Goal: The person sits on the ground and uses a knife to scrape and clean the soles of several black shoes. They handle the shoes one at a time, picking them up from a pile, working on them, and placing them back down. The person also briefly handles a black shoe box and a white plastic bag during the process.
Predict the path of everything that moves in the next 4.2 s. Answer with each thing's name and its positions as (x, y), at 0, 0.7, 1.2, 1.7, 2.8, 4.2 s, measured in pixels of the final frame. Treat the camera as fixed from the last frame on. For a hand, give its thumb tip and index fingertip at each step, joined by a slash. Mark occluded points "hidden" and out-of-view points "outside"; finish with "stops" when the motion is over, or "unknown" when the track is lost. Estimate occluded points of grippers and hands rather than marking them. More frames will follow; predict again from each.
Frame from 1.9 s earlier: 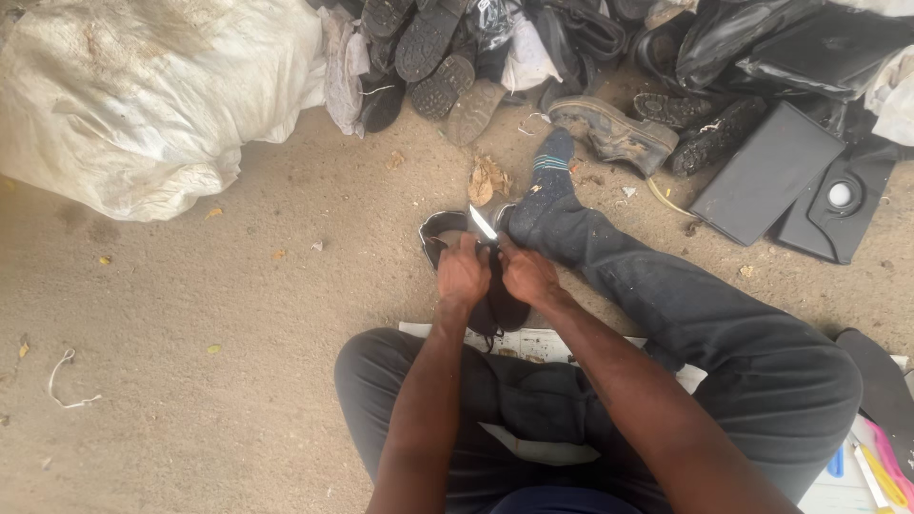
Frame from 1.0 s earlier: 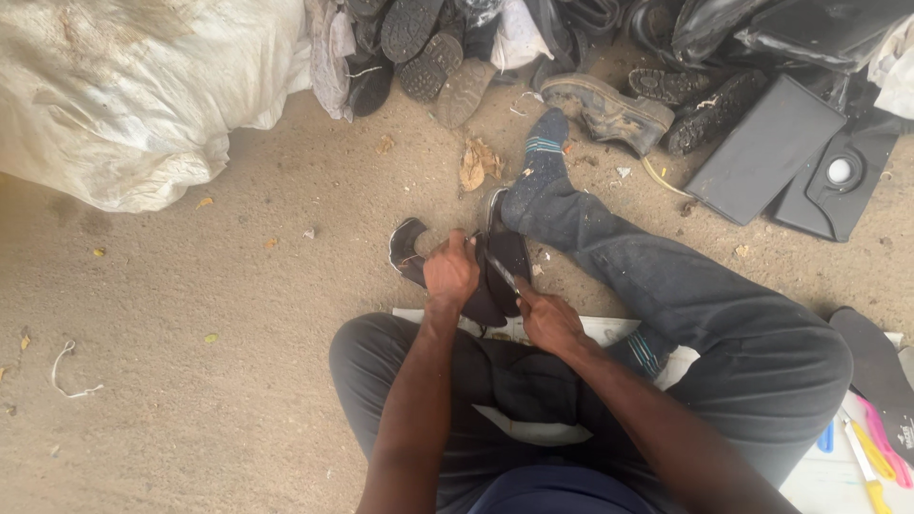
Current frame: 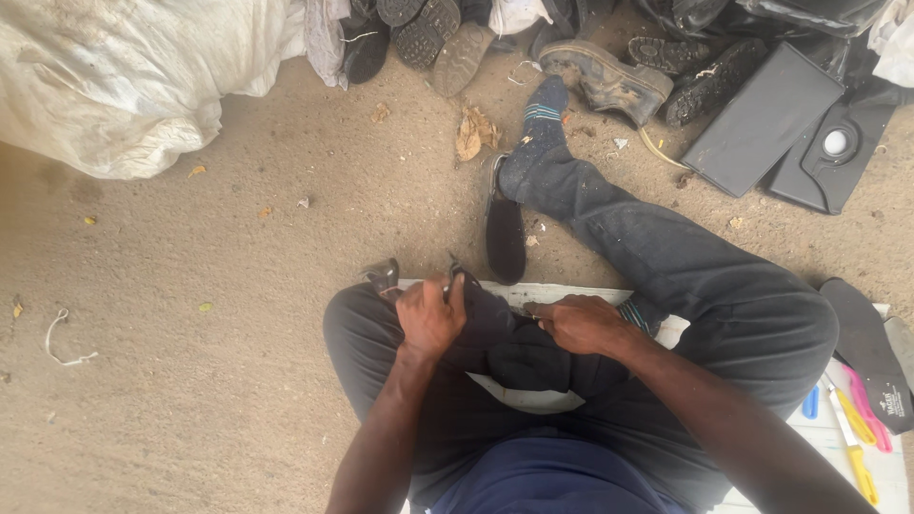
knife with yellow-collared handle: (526, 314) (537, 276) (533, 268) (516, 268) (550, 244) (507, 244)
black laced shoe upper: (454, 303) (458, 235) (463, 240) (388, 207) hidden hidden
black shoe sole: (504, 231) (504, 231) (504, 231) (504, 231) (476, 233) hidden
dusty brown-black shoe (upper): (610, 83) (610, 83) (610, 83) (610, 83) (610, 83) (463, 211)
left hand: (459, 279)/(443, 283) (485, 237)/(488, 215) (501, 251)/(485, 245) (363, 227)/(360, 240) (466, 244)/(458, 251) (459, 239)/(443, 221)
right hand: (538, 323)/(525, 306) (545, 291)/(537, 272) (547, 285)/(540, 265) (528, 288)/(526, 265) (551, 270)/(559, 244) (492, 266)/(496, 271)

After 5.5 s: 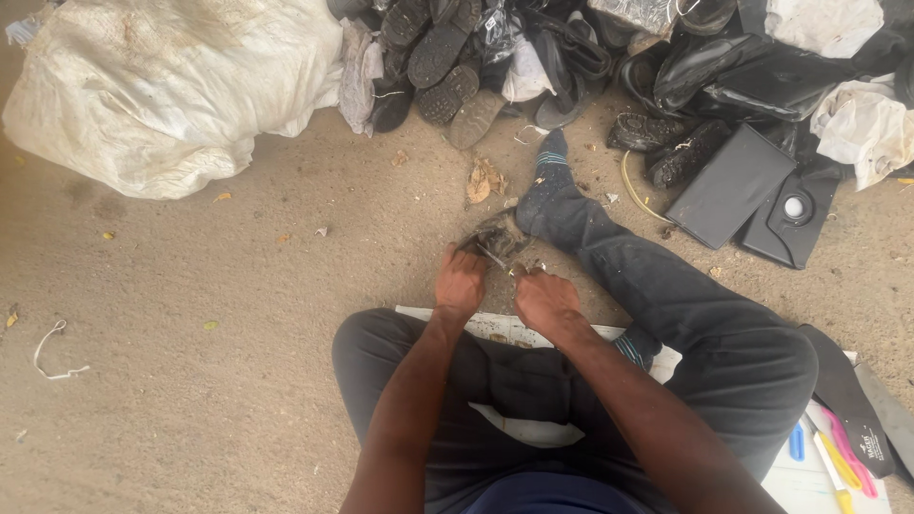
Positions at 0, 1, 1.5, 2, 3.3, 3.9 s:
knife with yellow-collared handle: (501, 264) (504, 293) (492, 291) (490, 310) (525, 324) (511, 334)
dusty brown-black shoe (upper): (490, 244) (487, 250) (485, 250) (494, 259) (523, 283) (525, 283)
left hand: (478, 269)/(483, 265) (478, 275)/(480, 271) (476, 275)/(476, 269) (488, 279)/(488, 276) (522, 274)/(521, 271) (516, 297)/(525, 286)
right hand: (522, 287)/(522, 275) (522, 322)/(521, 290) (497, 301)/(493, 305) (489, 328)/(483, 326) (518, 330)/(512, 333) (507, 347)/(500, 352)

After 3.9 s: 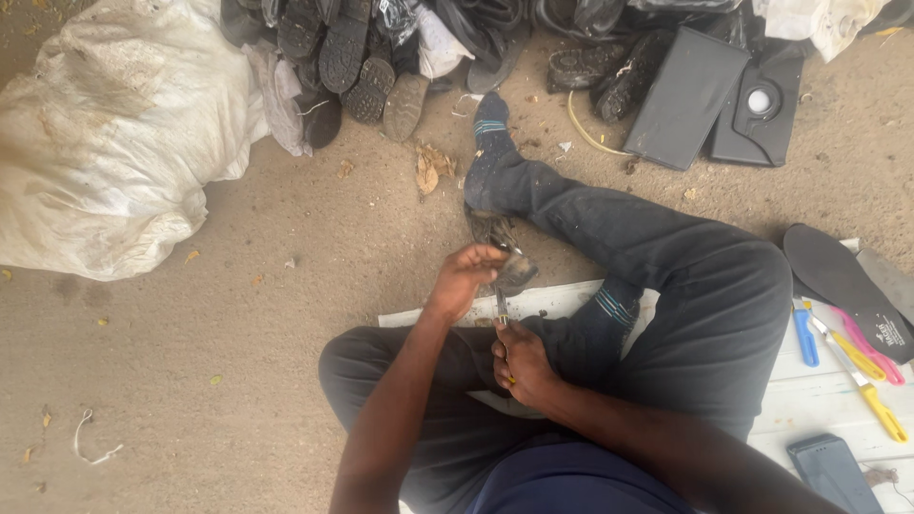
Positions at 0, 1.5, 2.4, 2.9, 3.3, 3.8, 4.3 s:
knife with yellow-collared handle: (501, 311) (511, 280) (515, 261) (510, 289) (508, 319) (519, 306) (518, 288)
dusty brown-black shoe (upper): (503, 257) (464, 269) (470, 265) (469, 255) (457, 259) (473, 238) (475, 242)
left hand: (496, 275)/(502, 261) (486, 246)/(480, 247) (489, 230)/(486, 239) (460, 233)/(456, 231) (428, 237)/(426, 232) (502, 261)/(454, 230) (492, 248)/(449, 226)
right hand: (501, 324)/(495, 331) (508, 288)/(513, 288) (511, 272)/(512, 264) (512, 300)/(514, 291) (517, 330)/(517, 323) (532, 320)/(536, 319) (516, 299)/(522, 303)

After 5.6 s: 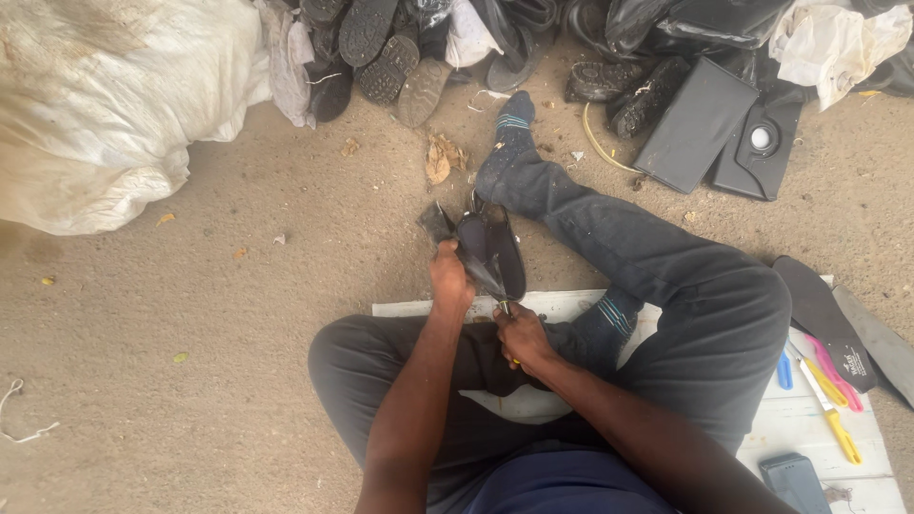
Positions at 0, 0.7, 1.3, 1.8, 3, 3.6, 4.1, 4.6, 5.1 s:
knife with yellow-collared handle: (503, 301) (488, 271) (472, 233) (488, 264) (549, 294) (580, 281) (524, 274) (514, 252) (519, 239)
dusty brown-black shoe (upper): (471, 246) (445, 250) (437, 261) (439, 270) (428, 369) (388, 359) (467, 253) (471, 251) (363, 210)
left hand: (453, 243)/(462, 240) (472, 227)/(452, 203) (458, 233)/(448, 241) (453, 241)/(444, 250) (454, 350)/(446, 353) (344, 354)/(347, 355) (462, 243)/(443, 235) (477, 239)/(454, 211) (354, 196)/(330, 175)
right hand: (495, 312)/(492, 314) (481, 283)/(485, 268) (484, 255)/(485, 238) (493, 275)/(490, 258) (572, 316)/(558, 299) (613, 305)/(601, 282) (538, 292)/(536, 277) (524, 267)/(523, 251) (535, 261)/(537, 244)

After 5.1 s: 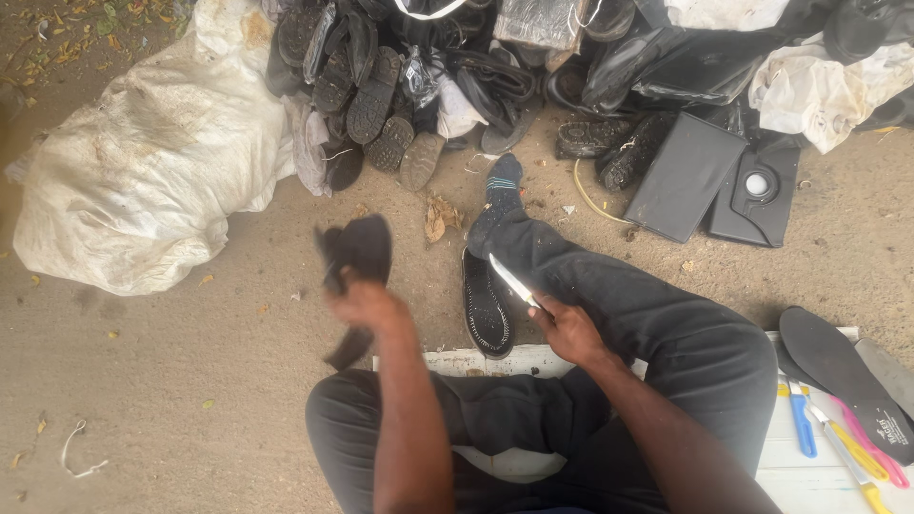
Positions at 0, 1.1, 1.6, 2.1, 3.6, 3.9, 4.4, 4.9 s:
knife with yellow-collared handle: (520, 290) (597, 247) (717, 180) (792, 167) (663, 247) (546, 304) (671, 252) (647, 249)
black stitched shoe sole: (487, 303) (152, 180) hidden hidden hidden hidden hidden hidden
plain black tablet case: (685, 178) (685, 178) (674, 174) (515, 275) hidden hidden hidden hidden
black tablet case with round hole: (756, 188) (756, 188) (756, 188) (753, 194) (506, 291) hidden hidden hidden
black tablet case in plastic wrap: (703, 71) (703, 71) (703, 71) (703, 71) (568, 221) (514, 313) (543, 398) hidden
left hand: (349, 260)/(328, 242) (169, 227)/(178, 228) (505, 294)/(509, 291) (504, 279)/(496, 274) (455, 288)/(484, 286) (484, 301)/(488, 300) (496, 403)/(496, 340) (459, 95)/(435, 44)
right hand: (535, 312)/(540, 294) (585, 269)/(593, 275) (669, 186)/(681, 197) (731, 203)/(753, 222) (600, 271)/(624, 272) (541, 349)/(555, 339) (629, 275)/(628, 290) (616, 275)/(619, 291)

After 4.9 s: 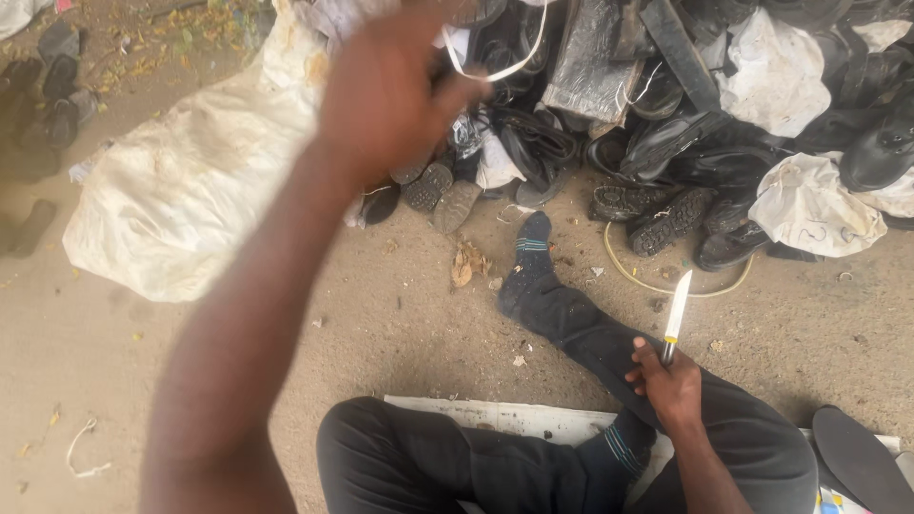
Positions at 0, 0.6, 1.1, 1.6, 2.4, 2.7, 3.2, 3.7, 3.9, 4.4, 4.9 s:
knife with yellow-collared handle: (674, 321) (606, 324) (597, 339) (596, 331) (593, 315) (579, 321) (551, 347) (509, 240) (541, 204) (500, 227) (525, 195)
small white cloth bag: (497, 160) (497, 160) (493, 163) (477, 174) (457, 287) (459, 289) (467, 331) (455, 326) (456, 292) stops
black scrap with shiny plastic: (466, 133) (466, 133) (466, 133) (448, 171) (404, 327) (381, 356) (381, 356) (381, 356) (381, 356) (381, 356) (401, 317)
left hand: (508, 167)/(491, 119) (512, 227)/(503, 217) (498, 188)/(498, 160) (469, 232)/(455, 214) (432, 342)/(415, 337) (426, 337)/(425, 338) (441, 305)/(453, 308) (465, 309)/(450, 287) (453, 299)/(454, 279) (407, 262)/(396, 239) (397, 321)/(393, 304)
right hand: (640, 344)/(640, 360) (589, 346)/(599, 352) (585, 367)/(606, 385) (584, 357)/(598, 371) (583, 344)/(606, 361) (574, 349)/(593, 352) (498, 378)/(512, 353) (486, 287)/(509, 291) (493, 249)/(517, 256) (500, 260)/(511, 267) (515, 238)/(530, 242)

